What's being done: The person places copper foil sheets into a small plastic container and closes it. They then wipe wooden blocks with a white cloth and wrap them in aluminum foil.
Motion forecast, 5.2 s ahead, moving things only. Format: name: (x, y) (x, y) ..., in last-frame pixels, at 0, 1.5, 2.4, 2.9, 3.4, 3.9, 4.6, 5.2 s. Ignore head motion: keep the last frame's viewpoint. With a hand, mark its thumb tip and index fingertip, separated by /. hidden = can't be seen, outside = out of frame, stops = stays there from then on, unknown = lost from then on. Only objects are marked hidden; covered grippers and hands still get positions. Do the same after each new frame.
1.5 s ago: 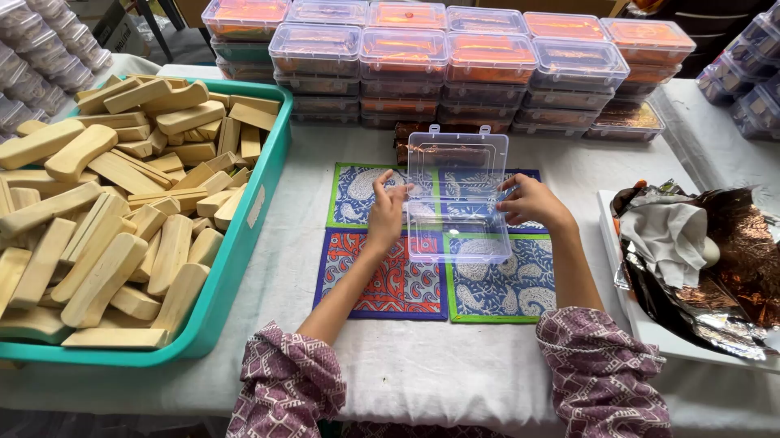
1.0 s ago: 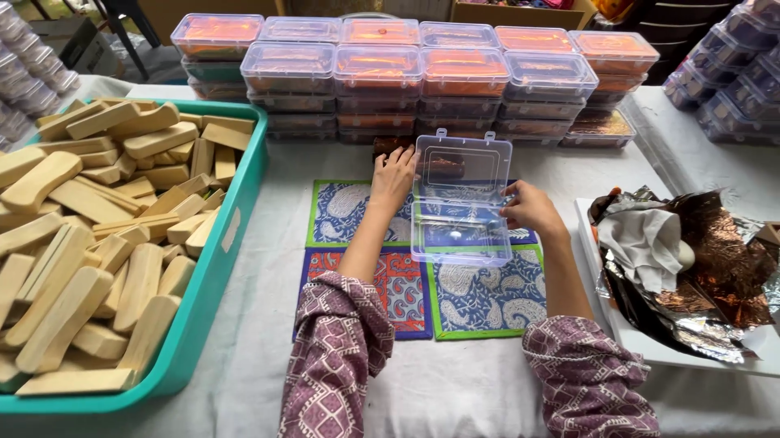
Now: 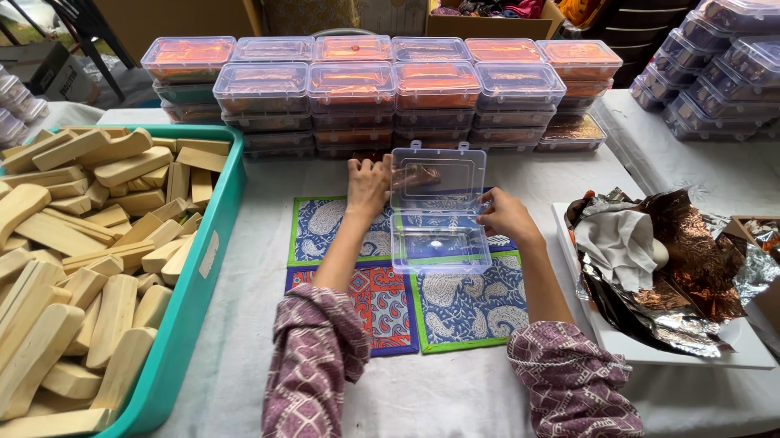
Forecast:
clear plastic hinged container: (439, 223) (446, 235) (447, 237) (432, 214) stops
folded copper foil sheet: (400, 174) (426, 177) (451, 218) (432, 237) (449, 248) stops
left hand: (387, 191)/(386, 159) (429, 181)/(427, 174) (401, 222)/(383, 196) (391, 207)/(377, 197) (444, 255)/(433, 240) (437, 263)/(436, 236) stops
right hand: (480, 218)/(484, 202) (454, 178)/(452, 172) (468, 208)/(466, 200) (441, 232)/(442, 229) (445, 233)/(442, 223) (473, 243)/(460, 222) (478, 244)/(463, 226) (482, 256)/(461, 231)

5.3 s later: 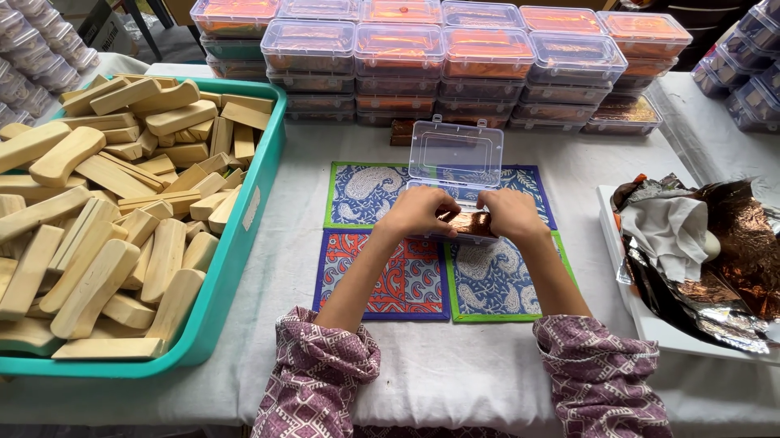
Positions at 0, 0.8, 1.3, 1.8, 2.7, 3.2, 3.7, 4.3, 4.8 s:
folded copper foil sheet: (466, 223) (466, 224) (466, 225) (467, 224) (445, 220) (443, 224) (446, 223) (456, 218) (454, 220)
folded copper foil sheet: (405, 133) (405, 133) (405, 133) (405, 133) (405, 133) (405, 133) (425, 121) (440, 112) (419, 124)
left hand: (455, 238)/(457, 210) (455, 238)/(457, 210) (456, 238)/(458, 210) (454, 236)/(456, 209) (429, 205)/(425, 198) (444, 229)/(427, 207) (407, 154)/(400, 129) (414, 138)/(423, 126) (408, 151)/(397, 123)
right hand: (499, 225)/(481, 206) (502, 217)/(490, 213) (500, 222)/(483, 217) (475, 202)/(471, 182) (467, 246)/(464, 217) (473, 246)/(464, 214) (476, 244)/(468, 219) (483, 245)/(476, 215) (483, 244)/(475, 218)

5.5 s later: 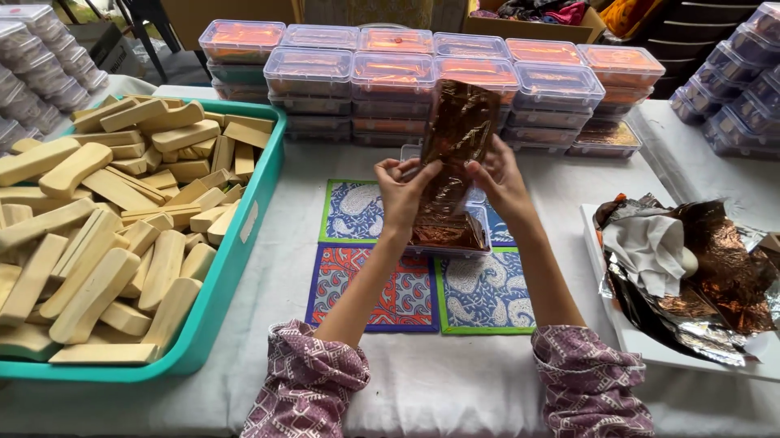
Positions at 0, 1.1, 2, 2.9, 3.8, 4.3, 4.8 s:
clear plastic hinged container: (448, 237) (448, 237) (442, 211) stops
folded copper foil sheet: (456, 144) (443, 164) (481, 151) (445, 210) (449, 216) stops
left hand: (436, 166)/(402, 159) (451, 174)/(447, 168) (425, 254)/(433, 203) (404, 212)/(408, 199) (440, 221)/(439, 202) (437, 221)/(432, 206) (435, 217)/(431, 206)
right hand: (469, 168)/(484, 138) (465, 166)/(470, 154) (518, 154)/(518, 147) (461, 200)/(462, 200) (457, 204)/(457, 202) (470, 202)/(470, 193) (476, 213)/(463, 206)

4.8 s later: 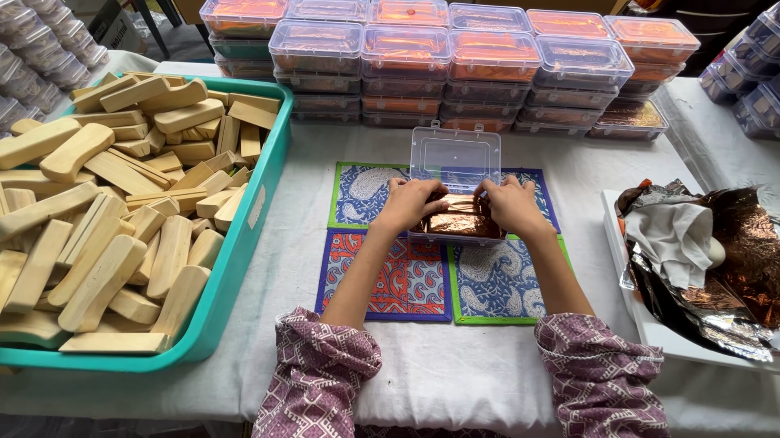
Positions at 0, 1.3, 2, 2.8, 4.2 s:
left hand: (448, 204)/(443, 192) (449, 205)/(444, 193) (430, 213)/(429, 190) (413, 208)/(416, 190) (426, 194)/(414, 189)
right hand: (491, 201)/(477, 192) (497, 227)/(490, 209) (460, 227)/(463, 195) (488, 213)/(480, 189) (505, 181)/(516, 162)

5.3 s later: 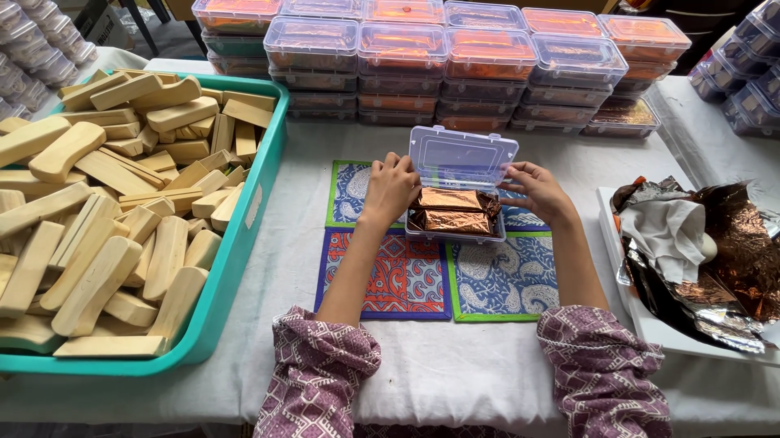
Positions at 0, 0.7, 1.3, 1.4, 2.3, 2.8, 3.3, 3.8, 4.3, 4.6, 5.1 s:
clear plastic hinged container: (458, 192) (457, 212) (453, 214) (452, 211) (457, 203) (456, 202) (457, 195) (458, 200) (461, 208) (462, 225) (460, 221)
white cloth: (664, 238) (664, 238) (664, 238) (664, 238) (664, 238) (664, 238) (664, 238) (664, 238) (664, 238) (664, 238) (646, 227)
left hand: (419, 186)/(411, 183) (395, 173)/(393, 176) (421, 202)/(426, 189) (416, 201)/(424, 186) (440, 238)/(423, 180) (436, 235)/(438, 187) (437, 231)/(444, 188) (438, 221)/(447, 196) (439, 248)/(440, 197) (440, 249)/(431, 178) (433, 217)/(419, 182)
right hand: (509, 170)/(503, 170) (497, 199)/(497, 180) (485, 206)/(477, 193) (485, 203)/(477, 192) (474, 243)/(476, 189) (475, 246)/(471, 187) (475, 225)/(473, 186) (476, 220)/(470, 190) (481, 216)/(487, 177) (639, 166)/(651, 172) (647, 200)/(667, 189)

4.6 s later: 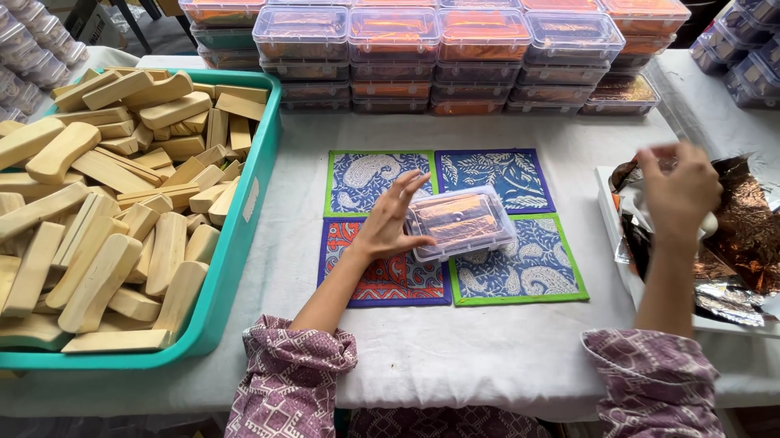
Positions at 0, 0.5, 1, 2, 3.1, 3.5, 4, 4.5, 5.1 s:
clear plastic hinged container: (458, 223) (457, 218) (455, 215) (459, 206) stops
folded copper foil sheet: (461, 230) (456, 226) (454, 221) hidden hidden hidden hidden hidden (455, 210)
folded copper foil sheet: (453, 209) (458, 204) (455, 203) hidden hidden hidden hidden hidden (455, 191)
white cloth: (639, 217) (648, 220) (640, 200) (428, 212) (462, 191) (430, 204) (479, 208) (462, 195) (503, 166)
left hand: (437, 247)/(425, 175) (429, 214)/(413, 178) (440, 246)/(425, 180) (432, 234)/(410, 170) (438, 239)/(404, 171) (425, 224)/(402, 171) (441, 239)/(405, 170) stops
right hand: (639, 154)/(652, 159) (649, 188)/(669, 175) (678, 182)/(686, 179) (418, 212)/(424, 213) (443, 193)/(448, 165) (411, 220)/(407, 187) (458, 202)/(476, 178) (442, 195)/(442, 167) (510, 162)/(510, 141)

